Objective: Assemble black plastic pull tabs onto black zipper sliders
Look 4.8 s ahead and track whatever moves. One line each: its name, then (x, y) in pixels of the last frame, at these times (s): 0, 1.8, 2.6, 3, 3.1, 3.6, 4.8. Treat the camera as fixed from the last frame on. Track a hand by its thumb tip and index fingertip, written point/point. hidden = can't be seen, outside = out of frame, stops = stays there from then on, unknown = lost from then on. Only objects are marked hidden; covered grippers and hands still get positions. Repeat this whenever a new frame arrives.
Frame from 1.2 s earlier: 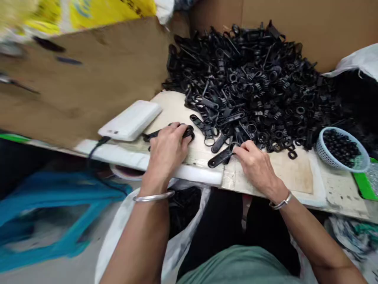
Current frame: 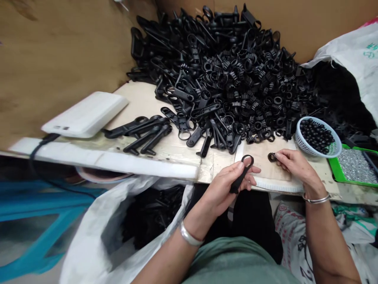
black plastic pull tab: (241, 174) (252, 182) (149, 132) (147, 141) stops
black plastic pull tab: (206, 144) (206, 144) (213, 141) (235, 166) (241, 167) (246, 168) (248, 176)
black ribbed ring slider: (272, 157) (256, 179) hidden hidden hidden hidden hidden
black ribbed ring slider: hidden hidden hidden hidden (273, 138) (273, 136) (286, 165)
left hand: (250, 163)/(255, 166) (251, 187)/(258, 167) (155, 129)/(168, 126) (234, 156)/(235, 149) (248, 160)/(248, 154) (254, 168)/(251, 155) (257, 173)/(252, 159)
right hand: (276, 154)/(277, 164) (256, 176)/(247, 172) (206, 156)/(207, 163) (236, 182)/(233, 183) (244, 185)/(239, 186) (270, 141)/(269, 135) (282, 169)/(278, 168)

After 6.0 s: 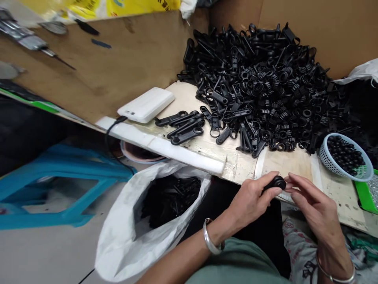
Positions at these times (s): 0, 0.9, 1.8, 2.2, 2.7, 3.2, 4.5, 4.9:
black plastic pull tab: (274, 184) (195, 130) (191, 135) stops
black plastic pull tab: (224, 136) (223, 136) (265, 167) (267, 175) (270, 177) (275, 178) (286, 189) (221, 139)
black ribbed ring slider: hidden hidden hidden (299, 145) (293, 164) (295, 166) (289, 189) (221, 138)
left hand: (282, 191)/(286, 178) (197, 127)/(202, 125) (282, 168)/(273, 160) (283, 174)/(272, 163) (284, 181)/(281, 170) (289, 186)/(285, 173) (286, 195)/(288, 174) (218, 144)/(222, 133)
right hand: (289, 193)/(285, 178) (217, 144)/(215, 143) (275, 192)/(267, 189) (302, 149)/(297, 144) (297, 163)/(293, 169) (294, 169)/(291, 165) (284, 192)/(276, 183) (239, 154)/(235, 148)

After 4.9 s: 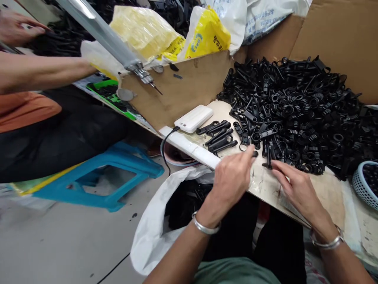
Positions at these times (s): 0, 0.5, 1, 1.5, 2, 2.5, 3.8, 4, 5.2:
black plastic pull tab: hidden hidden hidden hidden (305, 176) (298, 198) (302, 203) (302, 202) (315, 217)
black ribbed ring slider: hidden hidden hidden hidden hidden hidden (318, 203) (321, 202) (321, 217)
left hand: (254, 160)/(256, 149) (230, 142)/(226, 126) (236, 134)/(230, 122) (263, 161)/(264, 154) (283, 183)/(288, 180) (318, 199)/(309, 191) (321, 216)/(309, 191) (318, 215)/(309, 190) (319, 226)/(319, 204)
right hand: (272, 171)/(266, 164) (237, 133)/(234, 130) (255, 152)/(254, 157) (326, 162)/(318, 156) (312, 189)/(310, 180) (316, 210)/(307, 204) (320, 206)/(309, 199) (324, 207)/(314, 199) (317, 218)/(301, 219)

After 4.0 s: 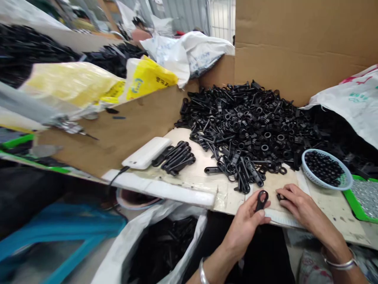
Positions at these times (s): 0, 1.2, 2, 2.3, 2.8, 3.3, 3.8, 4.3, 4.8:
black plastic pull tab: (260, 203) (272, 213) (204, 182) (184, 173) stops
black plastic pull tab: hidden hidden (263, 171) (257, 196) (261, 197) (263, 196) (265, 196) (273, 206) (221, 178)
black ribbed ring slider: (280, 196) (274, 211) hidden hidden hidden hidden hidden hidden hidden
black ribbed ring slider: hidden hidden hidden hidden (286, 171) (267, 192) (268, 191) (274, 205) hidden
left hand: (269, 210)/(265, 189) (269, 220)/(272, 200) (207, 169)/(209, 159) (263, 187)/(261, 184) (273, 200)/(271, 187) (277, 206)/(277, 186) (273, 205)/(276, 186) (272, 213)/(274, 201) (219, 185)/(220, 172)
right hand: (282, 200)/(274, 196) (270, 213)/(263, 219) (266, 179)/(261, 169) (267, 197)/(261, 192) (284, 174)/(280, 167) (269, 194)/(262, 187) (270, 197)/(266, 188) (275, 209)/(268, 195) (251, 184)/(249, 178)

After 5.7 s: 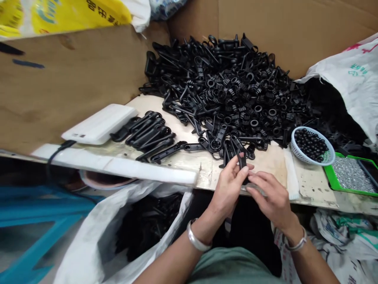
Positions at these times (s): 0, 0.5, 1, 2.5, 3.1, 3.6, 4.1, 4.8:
black plastic pull tab: (243, 166) (240, 170) (247, 172) (132, 123) hidden hidden hidden hidden
black plastic pull tab: (194, 147) (194, 147) (194, 147) (194, 147) (202, 146) (211, 145) (252, 162) (256, 171)
black ribbed ring slider: hidden (267, 147) (253, 167) hidden hidden hidden hidden hidden
black ribbed ring slider: hidden hidden hidden hidden hidden hidden (272, 163) (264, 164)
left hand: (251, 166)/(246, 156) (248, 176)/(250, 164) (256, 180)/(257, 161) (145, 130)/(151, 120) (193, 142)/(205, 140) (215, 148)/(216, 139) (251, 167)/(251, 161) (260, 184)/(264, 157)
right hand: (255, 184)/(249, 174) (263, 150)/(264, 145) (255, 172)/(252, 163) (237, 177)/(233, 172) (268, 164)/(264, 161) (270, 142)/(267, 140) (272, 169)/(276, 166) (265, 168)/(261, 157)

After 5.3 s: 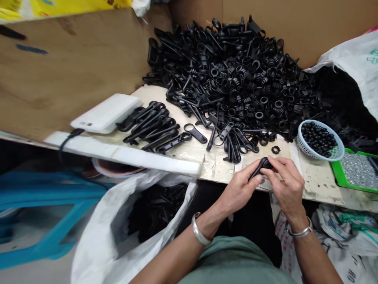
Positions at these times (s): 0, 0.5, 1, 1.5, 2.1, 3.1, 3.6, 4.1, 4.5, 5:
black plastic pull tab: (259, 168) (259, 170) (260, 170) (257, 172) (255, 186) hidden hidden hidden hidden hidden
black plastic pull tab: (196, 133) (196, 133) (196, 133) (196, 133) (196, 133) (201, 138) (196, 134) (264, 169) (264, 166) (267, 170)
black ribbed ring slider: (265, 163) (265, 165) (265, 166) (261, 167) (258, 179) hidden hidden hidden hidden hidden
black ribbed ring slider: (276, 150) (276, 150) (276, 150) (276, 150) (276, 150) (276, 150) (275, 150) (286, 161) (283, 162) (293, 166)
left hand: (265, 177)/(270, 157) (264, 180)/(269, 160) (265, 182)/(270, 161) (261, 181)/(264, 161) (261, 183)/(265, 171) (192, 137)/(195, 137) (194, 136)/(202, 137) (260, 189)/(263, 196) (268, 174)/(265, 162) (266, 176)/(266, 166)
right hand: (267, 167)/(264, 156) (265, 169)/(265, 158) (265, 169)/(267, 160) (263, 171)/(260, 160) (261, 180)/(258, 196) (257, 168)/(255, 166) (273, 152)/(269, 147) (286, 160)/(280, 156) (282, 165)/(277, 159) (291, 171)/(290, 159)

